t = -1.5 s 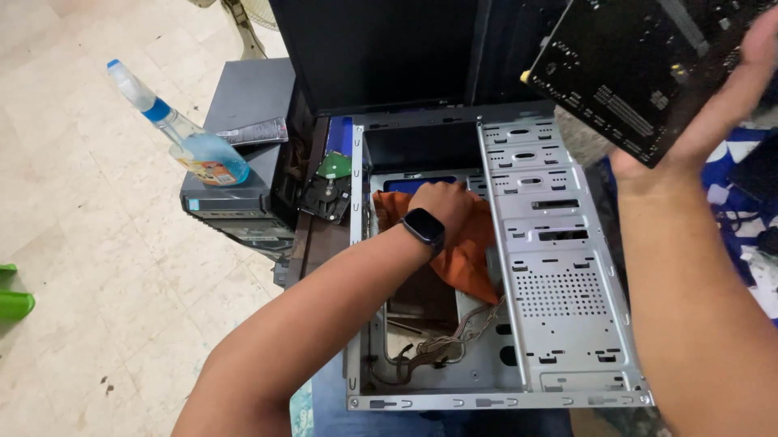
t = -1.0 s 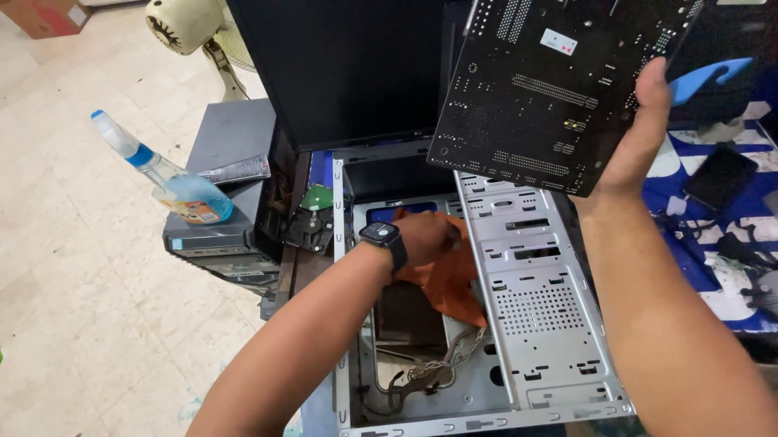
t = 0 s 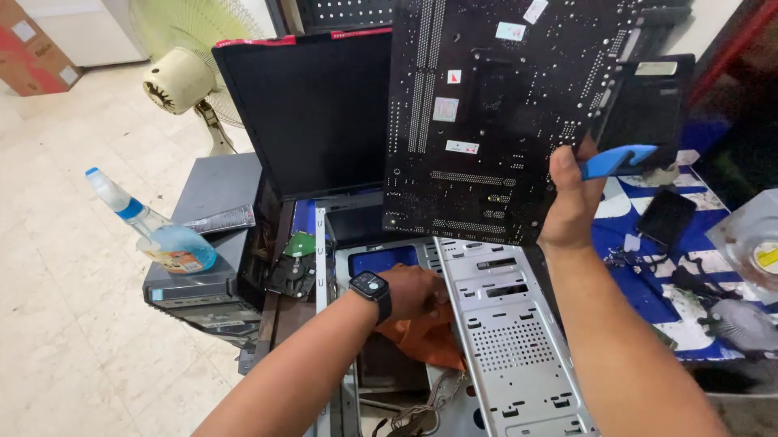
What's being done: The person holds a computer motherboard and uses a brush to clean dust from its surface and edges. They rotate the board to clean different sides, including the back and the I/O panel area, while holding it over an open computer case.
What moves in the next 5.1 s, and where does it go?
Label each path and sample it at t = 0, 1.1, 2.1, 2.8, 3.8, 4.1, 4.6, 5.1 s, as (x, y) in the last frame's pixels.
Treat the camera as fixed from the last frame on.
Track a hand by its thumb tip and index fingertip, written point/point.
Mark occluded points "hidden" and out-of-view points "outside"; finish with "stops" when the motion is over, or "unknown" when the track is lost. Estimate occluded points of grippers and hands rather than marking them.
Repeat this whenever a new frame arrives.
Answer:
black and yellow motherboard: (496, 112) (512, 83) (434, 139) (442, 150) (403, 174) (403, 178) (405, 178) (426, 188)
blue-handled paintbrush: (596, 166) (566, 216) (547, 175) (547, 162) (484, 174) (485, 182) (558, 159) (487, 145)
orange cloth: (425, 333) (409, 313) stops
left hand: (438, 316)/(433, 308) (425, 226)/(419, 184) (335, 206)/(365, 156) (355, 168)/(401, 154) (324, 189)/(382, 163) (330, 181)/(378, 162) (336, 182)/(387, 163) (365, 188)/(420, 175)
right hand: (566, 152)/(557, 125) (504, 181)/(567, 162) (493, 162)/(498, 151) (502, 150)/(494, 143) (460, 179)/(470, 193) (463, 175)/(483, 200) (583, 151)/(563, 135) (478, 172)/(493, 139)

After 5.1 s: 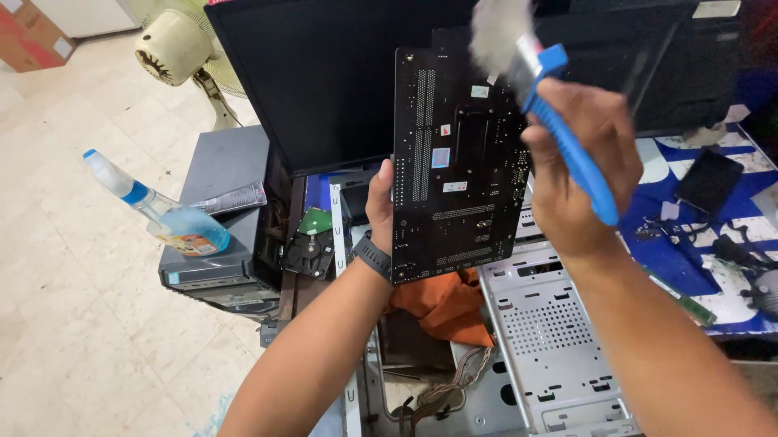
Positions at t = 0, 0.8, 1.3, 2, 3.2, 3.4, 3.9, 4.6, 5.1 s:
black and yellow motherboard: (459, 160) (405, 139) (371, 137) (364, 139) (407, 136) (428, 108) (471, 107) (429, 129) (430, 134)
blue-handled paintbrush: (543, 107) (531, 175) (480, 207) (552, 139) (470, 218) (497, 170) (608, 172) (641, 124) (580, 149)
left hand: (389, 162)/(453, 145) (342, 153)/(399, 131) (314, 153)/(355, 119) (302, 156)/(345, 113) (335, 164)/(362, 109) (306, 167)/(339, 101) (390, 145)/(390, 109) (392, 150)/(380, 148) (408, 153)/(378, 113)
right hand: (531, 142)/(551, 99) (526, 179)/(513, 158) (487, 203)/(470, 197) (551, 126)/(537, 135) (425, 210)/(423, 171) (478, 160)/(480, 138) (553, 153)/(552, 124) (716, 101)/(667, 93) (586, 133)/(580, 139)

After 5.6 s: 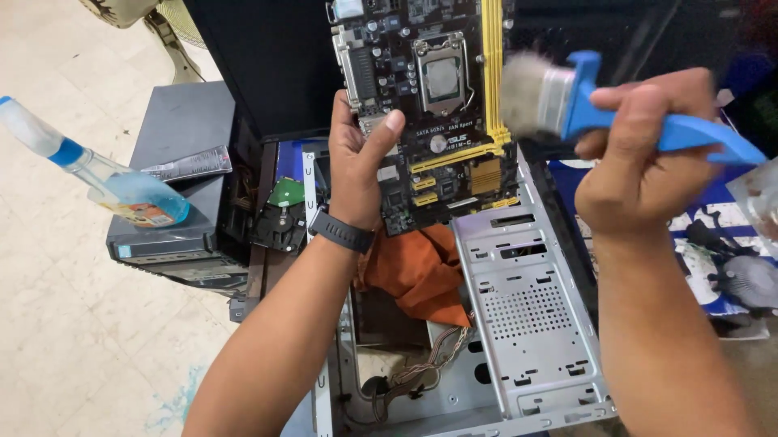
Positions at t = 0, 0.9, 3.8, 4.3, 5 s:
black and yellow motherboard: (432, 107) (411, 104) (375, 95) (382, 99) (363, 99)
blue-handled paintbrush: (614, 118) (534, 119) (512, 219) stops
left hand: (396, 117)/(381, 83) (381, 117)/(359, 85) (324, 93)/(290, 101) (332, 99)/(300, 100) (306, 109)/(305, 88)
right hand: (632, 99)/(599, 103) (503, 117)/(518, 103) unknown

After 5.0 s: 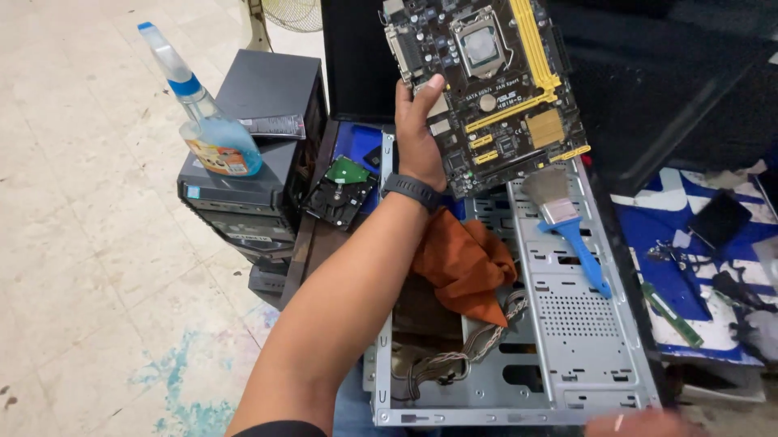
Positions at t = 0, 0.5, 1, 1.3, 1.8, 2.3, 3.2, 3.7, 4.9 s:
black and yellow motherboard: (489, 85) (496, 90) (488, 86) (501, 89) (521, 106) (559, 123) (504, 88) (495, 55) (509, 48)
blue-handled paintbrush: (569, 231) (549, 238) (665, 214) (635, 129) (572, 168) (595, 200) (561, 201) (531, 189) (609, 137)
left hand: (438, 83)/(433, 66) (447, 91)/(445, 58) (441, 90)/(433, 59) (468, 95)/(456, 54) (490, 105)/(492, 85) (516, 115)/(526, 96) (473, 91)/(461, 59) (481, 100)/(456, 68) (482, 90)/(479, 64)
right hand: (592, 375)/(572, 335) (599, 278)/(554, 256) (682, 233)/(704, 220) (702, 119)/(692, 103) (584, 137)/(584, 127) (590, 165)/(574, 177) (566, 168)/(546, 204) (546, 198)/(535, 176) (670, 108)/(610, 113)

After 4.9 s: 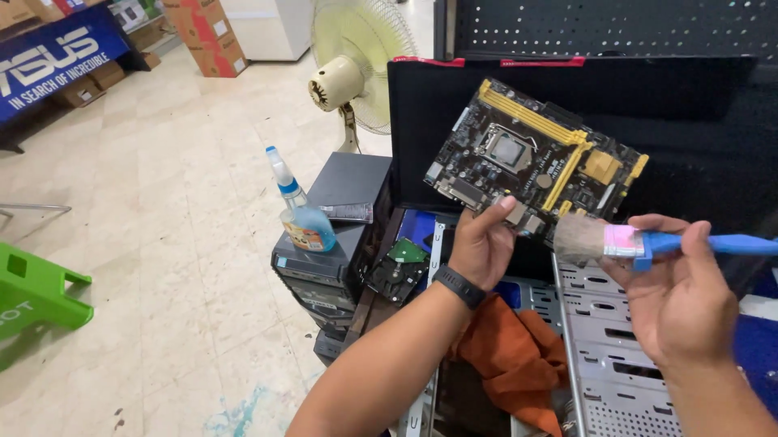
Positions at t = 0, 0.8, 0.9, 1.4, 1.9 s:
black and yellow motherboard: (535, 168) (554, 177) (553, 180) (525, 168) (514, 166)
blue-handled paintbrush: (663, 243) (698, 243) (687, 251) (607, 268) (609, 270)
left hand: (511, 200)/(511, 178) (539, 219)/(553, 215) (537, 218)/(551, 215) (536, 211)/(542, 203) (531, 209)/(532, 199)
right hand: (701, 224)/(639, 225) (744, 241)/(701, 226) (728, 246)/(692, 235) (588, 263)/(587, 226) (593, 261)/(583, 231)

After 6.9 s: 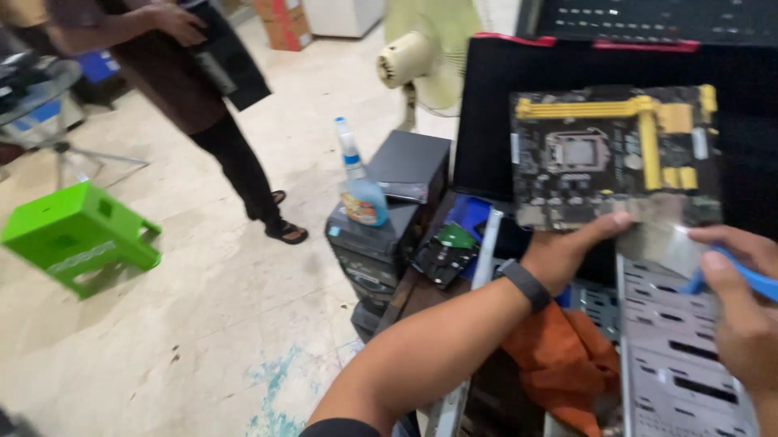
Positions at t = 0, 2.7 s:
black and yellow motherboard: (614, 158) (585, 161)
left hand: (621, 221)/(607, 182) (595, 219)/(592, 170)

